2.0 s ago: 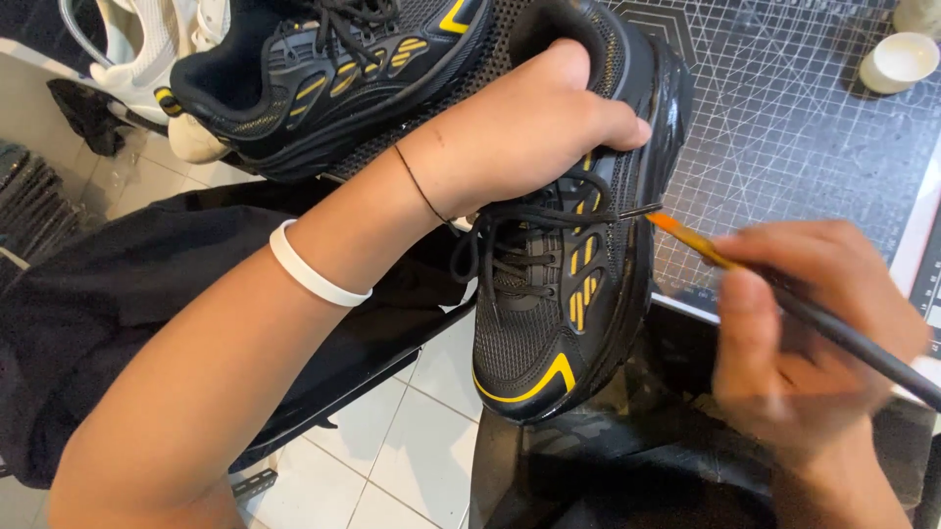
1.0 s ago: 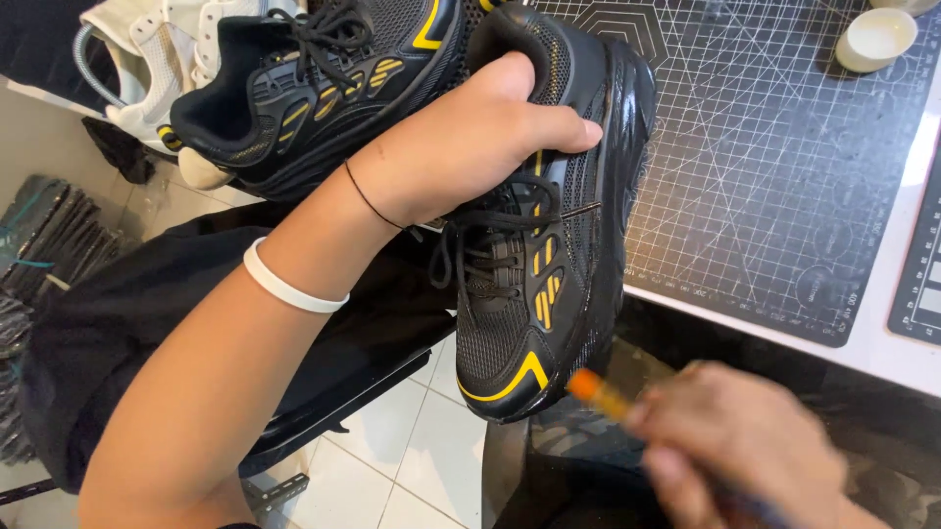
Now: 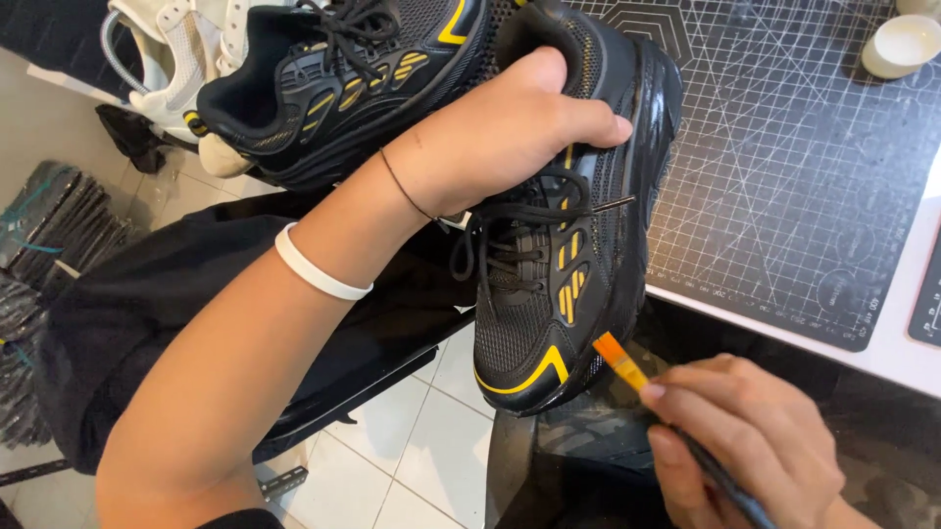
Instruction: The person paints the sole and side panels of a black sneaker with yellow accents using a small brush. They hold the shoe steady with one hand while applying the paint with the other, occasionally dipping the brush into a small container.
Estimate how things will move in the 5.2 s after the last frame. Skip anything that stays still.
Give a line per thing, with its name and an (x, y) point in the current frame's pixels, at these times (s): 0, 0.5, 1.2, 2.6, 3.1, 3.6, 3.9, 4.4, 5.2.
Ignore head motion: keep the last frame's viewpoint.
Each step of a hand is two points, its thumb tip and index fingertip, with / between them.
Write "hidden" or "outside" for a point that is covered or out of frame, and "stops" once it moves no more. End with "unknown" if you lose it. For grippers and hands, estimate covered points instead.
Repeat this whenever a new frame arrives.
black sneaker with yellow accents: (582, 209) (569, 204) (561, 202) (595, 212) stops
small paintbrush with orange bristles: (712, 467) (633, 509) (605, 507) (703, 502) (721, 519) (763, 494) (749, 507) (709, 516) (683, 524)
left hand: (623, 127)/(607, 114) (614, 132)/(584, 121) (606, 138)/(583, 123) (640, 123)/(614, 111) (642, 120)/(613, 113) (640, 119)/(613, 110) (637, 120)/(615, 110) (638, 121)/(618, 110) (636, 121)/(607, 111)
right hand: (656, 434)/(655, 401) (600, 496)/(611, 463) (578, 491)/(579, 463) (653, 462)/(655, 429) (680, 474)/(666, 447) (702, 463)/(692, 424) (695, 466)/(680, 426) (659, 476)/(653, 445) (646, 502)/(634, 467)

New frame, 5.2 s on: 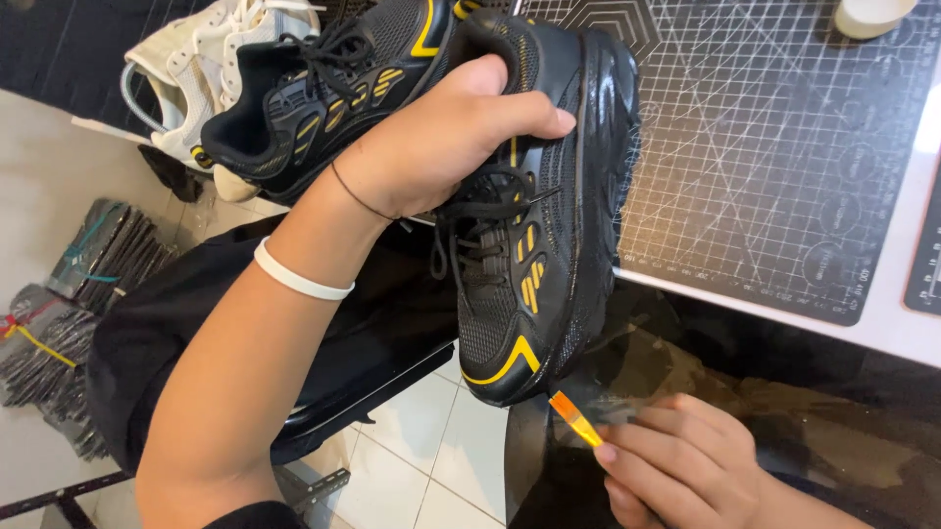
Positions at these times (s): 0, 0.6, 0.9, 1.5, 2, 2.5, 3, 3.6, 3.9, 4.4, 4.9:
black sneaker with yellow accents: (547, 203) (550, 210) (549, 213) (556, 212) (558, 209) (557, 211) (601, 305) (610, 393) (612, 394) (610, 390) (607, 377)
small paintbrush with orange bristles: (650, 503) (729, 430) (734, 469) (746, 429) (741, 457) (752, 428) (859, 490) (671, 511) outside outside outside
left hand: (564, 117)/(546, 109) (566, 118)/(559, 109) (568, 119)/(556, 113) (574, 116)/(562, 109) (573, 119)/(564, 111) (575, 118)/(562, 110) (631, 246)/(658, 184) (660, 352)/(662, 291) (667, 350)/(662, 293) (662, 336)/(650, 283) (651, 298)/(586, 256)
right hand: (614, 483)/(604, 449) (675, 401)/(660, 371) (680, 429)/(660, 398) (685, 395)/(664, 367) (683, 423)/(662, 393) (693, 394)/(669, 364) (832, 492)/(826, 455) (668, 519)/(671, 499) outside/(711, 498) outside/(704, 512) outside/(841, 478)

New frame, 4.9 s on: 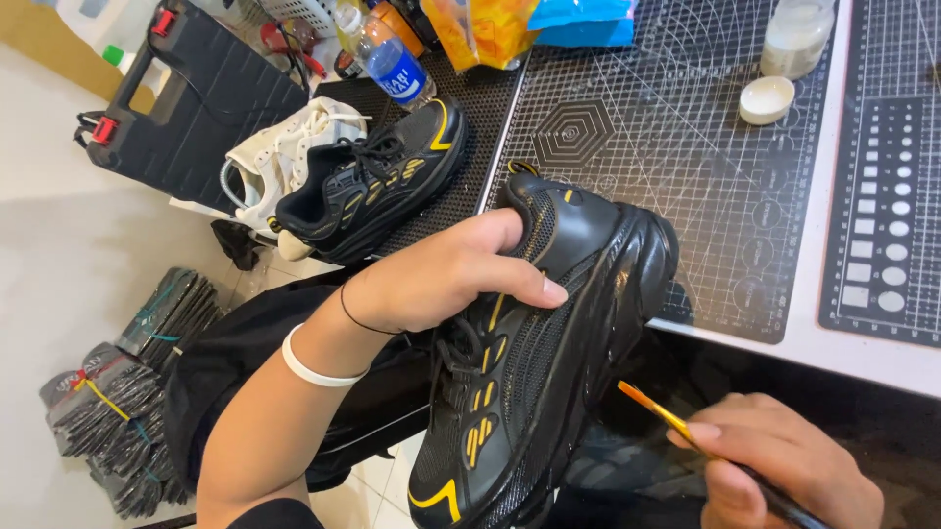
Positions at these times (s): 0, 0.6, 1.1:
small paintbrush with orange bristles: (750, 479) (706, 515) (654, 492)
left hand: (557, 294)/(522, 272) (569, 313)/(582, 288) (567, 338)/(572, 310)
right hand: (723, 454)/(696, 418) (645, 496)/(622, 470) (614, 487)/(608, 445)

